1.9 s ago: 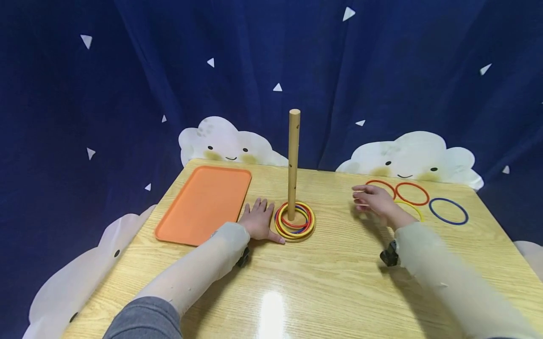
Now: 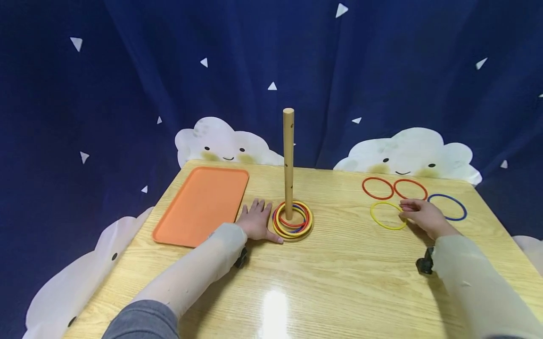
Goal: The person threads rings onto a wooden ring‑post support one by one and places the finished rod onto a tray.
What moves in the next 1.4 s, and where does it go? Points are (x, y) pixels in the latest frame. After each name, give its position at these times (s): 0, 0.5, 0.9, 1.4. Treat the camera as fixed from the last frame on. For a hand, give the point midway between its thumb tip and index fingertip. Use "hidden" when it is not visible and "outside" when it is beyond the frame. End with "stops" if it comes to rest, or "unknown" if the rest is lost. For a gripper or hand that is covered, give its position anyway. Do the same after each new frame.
yellow ring: (388, 216) (367, 204) (345, 193) (328, 110)

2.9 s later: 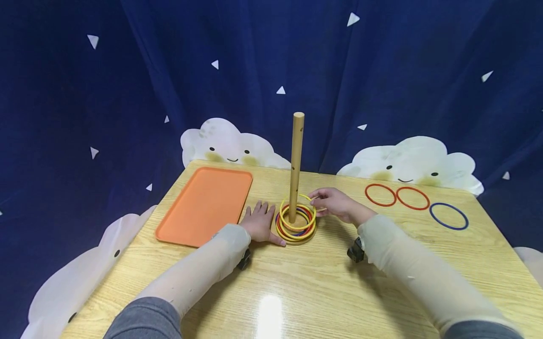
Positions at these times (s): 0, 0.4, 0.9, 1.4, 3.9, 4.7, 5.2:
yellow ring: (298, 212) (298, 222) stops
blue ring: (449, 216) (449, 216) (449, 216) (449, 216) (411, 180) (349, 113) (304, 133)
right hand: (312, 200) (313, 207) (358, 188) (442, 185) (432, 181) (373, 113) (327, 129)

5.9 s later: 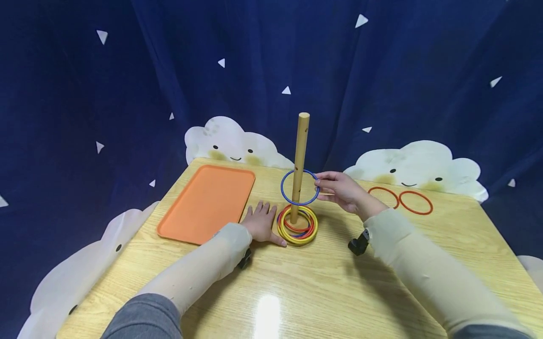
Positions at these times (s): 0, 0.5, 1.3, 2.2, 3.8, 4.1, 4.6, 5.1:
blue ring: (300, 187) (299, 210) (300, 221) stops
red ring: (416, 202) (416, 202) (416, 202) (416, 202) (403, 232) (383, 208) (350, 125) (311, 119)
right hand: (317, 181) (313, 202) (340, 193) (442, 200) (413, 225) (398, 201) (373, 122) (334, 117)

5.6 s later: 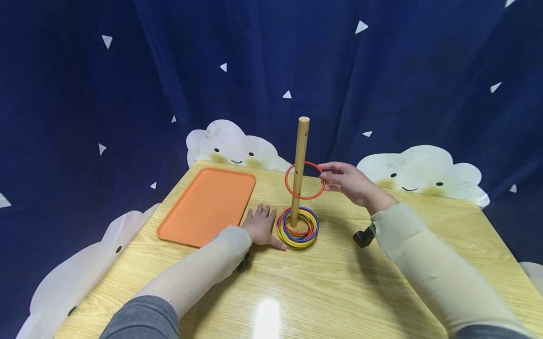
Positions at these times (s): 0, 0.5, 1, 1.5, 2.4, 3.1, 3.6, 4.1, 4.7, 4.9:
red ring: (305, 180) (301, 212) (301, 220) stops
red ring: (383, 202) (383, 202) (383, 202) (383, 202) (383, 202) hidden hidden (363, 184) (354, 113) (331, 110)
right hand: (321, 172) (314, 199) (312, 207) (323, 201) (405, 194) unknown

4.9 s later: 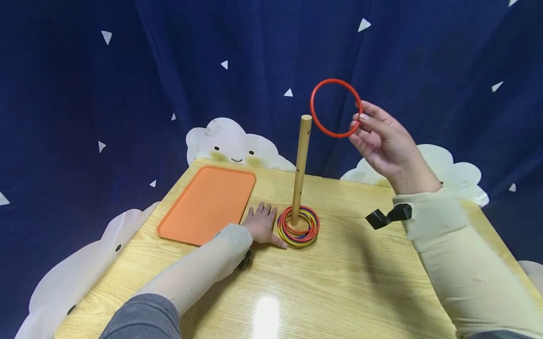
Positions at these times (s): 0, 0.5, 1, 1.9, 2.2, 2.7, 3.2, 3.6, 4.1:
red ring: (336, 108) (305, 147) (302, 181) (300, 216) stops
right hand: (360, 111) (328, 143) (321, 174) (316, 207) (316, 207) (307, 180) (299, 175) stops

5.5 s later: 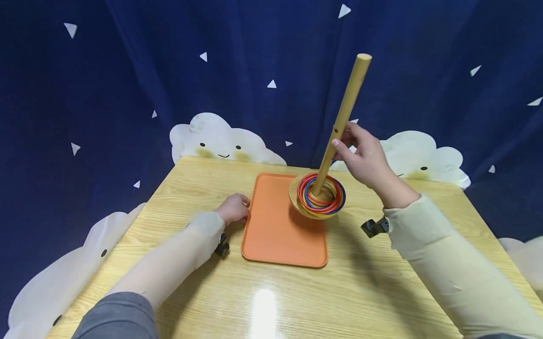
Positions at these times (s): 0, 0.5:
blue ring: (323, 194) (317, 213)
red ring: (321, 190) (314, 209)
wooden ring post with round base: (334, 143) (320, 165)
orange tray: (285, 218) (308, 223)
left hand: (252, 208) (272, 211)
right hand: (333, 136) (321, 158)

